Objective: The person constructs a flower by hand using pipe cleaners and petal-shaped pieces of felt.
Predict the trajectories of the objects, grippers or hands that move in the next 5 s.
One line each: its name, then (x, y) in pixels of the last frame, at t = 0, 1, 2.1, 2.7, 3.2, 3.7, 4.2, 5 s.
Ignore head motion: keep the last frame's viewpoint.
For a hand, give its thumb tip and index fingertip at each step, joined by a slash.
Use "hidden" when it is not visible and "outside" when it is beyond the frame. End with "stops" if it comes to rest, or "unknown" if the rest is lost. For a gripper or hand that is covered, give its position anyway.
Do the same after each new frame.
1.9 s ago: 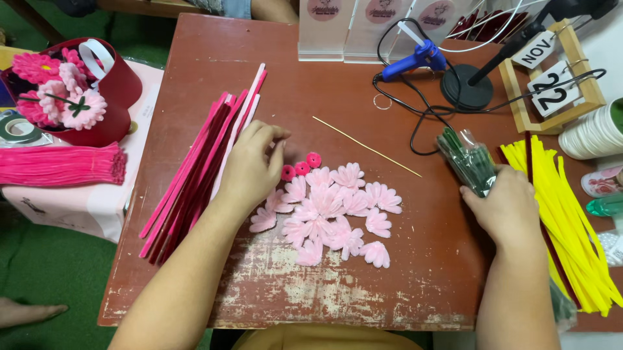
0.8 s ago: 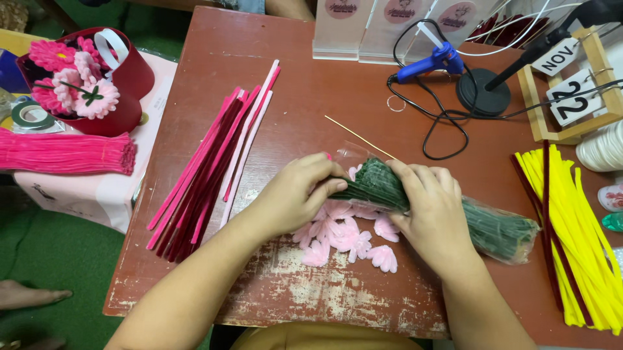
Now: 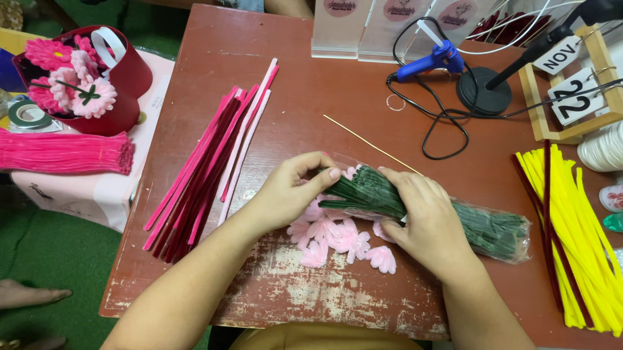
plastic pack of green pipe cleaners: (430, 209) (432, 210) (433, 210) (441, 211) (443, 210) (470, 216) (517, 248) (516, 263)
small bunch of green pipe cleaners: hidden hidden hidden (368, 195) (386, 202) (333, 181) (277, 126) (285, 156)
left hand: (338, 171)/(343, 176) (332, 180)/(344, 157) (337, 185)/(356, 159) (328, 185)/(334, 179) (354, 214)/(349, 184) (265, 169)/(241, 177) (214, 151)/(204, 167) (255, 178)/(248, 171)
right hand: (386, 218)/(382, 171) (385, 219)/(381, 172) (388, 217)/(383, 170) (389, 211)/(392, 164) (394, 216)/(390, 167) (423, 224)/(426, 170) (478, 225)/(489, 197) unknown

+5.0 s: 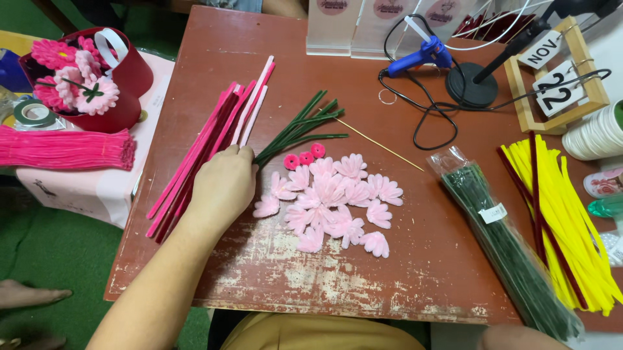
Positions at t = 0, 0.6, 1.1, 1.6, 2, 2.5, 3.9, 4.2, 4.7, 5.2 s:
single green pipe cleaner: hidden (286, 139) (325, 108) (402, 155) (405, 143) (409, 159) (412, 114) (421, 139) (420, 146) (428, 153)
left hand: (255, 168)/(248, 162) (248, 155)/(245, 150) (270, 139)/(272, 130) (347, 164)/(342, 142) (318, 148)/(322, 140) (331, 160)/(332, 147) (332, 173)/(336, 173) (338, 182)/(336, 165) (340, 183)/(337, 176) (335, 180)/(329, 182)

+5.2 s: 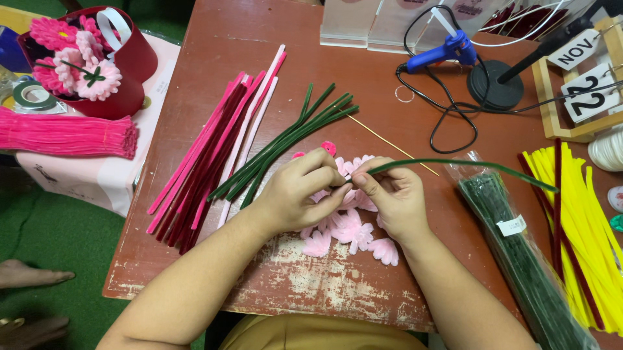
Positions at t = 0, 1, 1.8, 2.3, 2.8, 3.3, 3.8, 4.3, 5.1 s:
single green pipe cleaner: (450, 160) (367, 217) (364, 227) (352, 223) (339, 229) (349, 239) (377, 254) (368, 258) (383, 255)
left hand: (347, 184)/(340, 186) (338, 163)/(340, 158) (342, 177)/(341, 166) (342, 172)/(339, 163) (345, 175)/(342, 169) (340, 171)/(345, 160) (345, 202)/(354, 210) (333, 202)/(340, 209) (344, 207)/(356, 207)
right hand: (355, 173)/(356, 172) (358, 171)/(360, 161) (355, 175)/(354, 169) (356, 178)/(354, 169) (347, 182)/(345, 178) (352, 187)/(346, 189) (357, 212)/(346, 218) (347, 214)/(346, 212) (356, 215)/(352, 217)

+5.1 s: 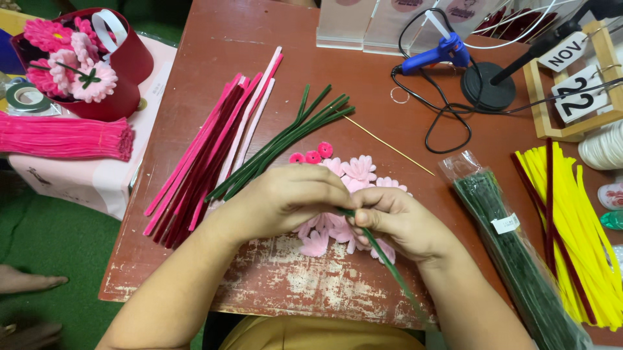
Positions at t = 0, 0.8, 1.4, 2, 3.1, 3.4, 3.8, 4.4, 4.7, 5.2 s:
single green pipe cleaner: (380, 253) (386, 262) (361, 238) (383, 254) (376, 190) (381, 185) (355, 162) (357, 173) (363, 172) (363, 167)
left hand: (342, 206)/(353, 206) (350, 190)/(346, 192) (351, 166)/(347, 169) (357, 164)/(353, 170) (345, 173)/(335, 174) (351, 174)/(351, 166) (351, 171)/(351, 165) (343, 184)/(344, 179) (346, 185)/(346, 182) (356, 181)/(356, 178)
right hand: (353, 214)/(349, 217) (350, 199)/(350, 195) (357, 187)/(356, 191) (356, 191)/(351, 195) (354, 179)/(350, 171) (362, 171)/(360, 166) (360, 173)/(359, 166) (367, 171)/(366, 167) (369, 168)/(371, 162) (373, 164)/(382, 168)

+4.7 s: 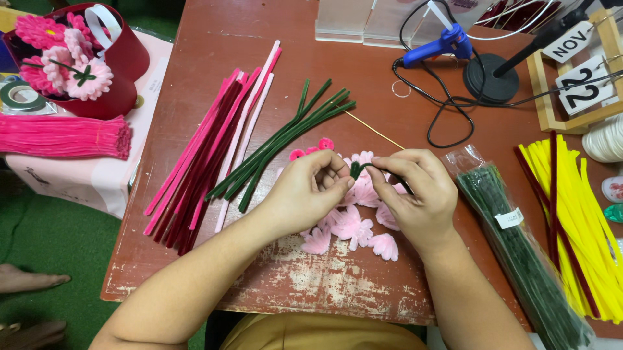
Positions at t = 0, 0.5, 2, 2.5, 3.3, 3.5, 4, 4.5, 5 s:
single green pipe cleaner: (366, 168) (366, 163) (372, 159) (368, 163) (364, 247) (372, 262) (363, 277) (362, 246) (381, 270)
left hand: (348, 182)/(349, 179) (358, 178)/(358, 175) (356, 172)/(365, 172) (356, 163)/(357, 158) (347, 186)/(365, 186) (348, 205)/(357, 208) (343, 230)/(341, 228) (344, 211)/(342, 203) (351, 233)/(359, 230)
right hand: (372, 165)/(374, 159) (376, 161)/(385, 164) (369, 165)/(373, 158) (362, 170)/(365, 165) (355, 209)/(345, 203) (356, 224)/(348, 222) (347, 231)/(346, 226) (348, 216)/(347, 215) (355, 234)/(354, 234)

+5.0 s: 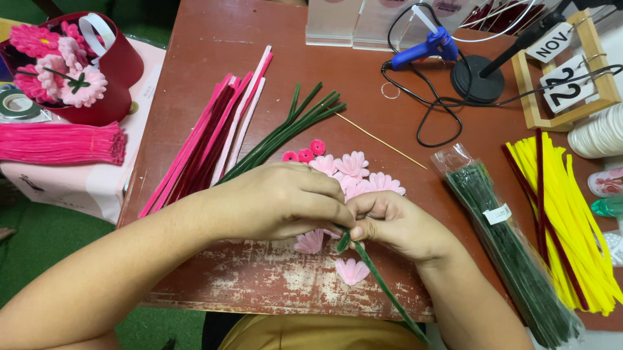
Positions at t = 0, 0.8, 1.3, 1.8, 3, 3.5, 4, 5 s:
single green pipe cleaner: (370, 265) (361, 230) (351, 230) (355, 244) (344, 199) (371, 210) (366, 212) (357, 166)
left hand: (339, 229)/(347, 227) (341, 181)/(337, 185) (338, 169)/(336, 175) (342, 184)/(343, 185) (351, 163)/(350, 164) (349, 159)/(342, 165) (350, 156)/(350, 153) (341, 157)/(338, 159)
right hand: (346, 232)/(345, 232) (346, 191)/(349, 188) (347, 193)/(343, 192) (342, 203)/(339, 203) (362, 162)/(362, 158) (355, 168)/(354, 171) (355, 169)/(351, 169) (352, 167)/(354, 158)

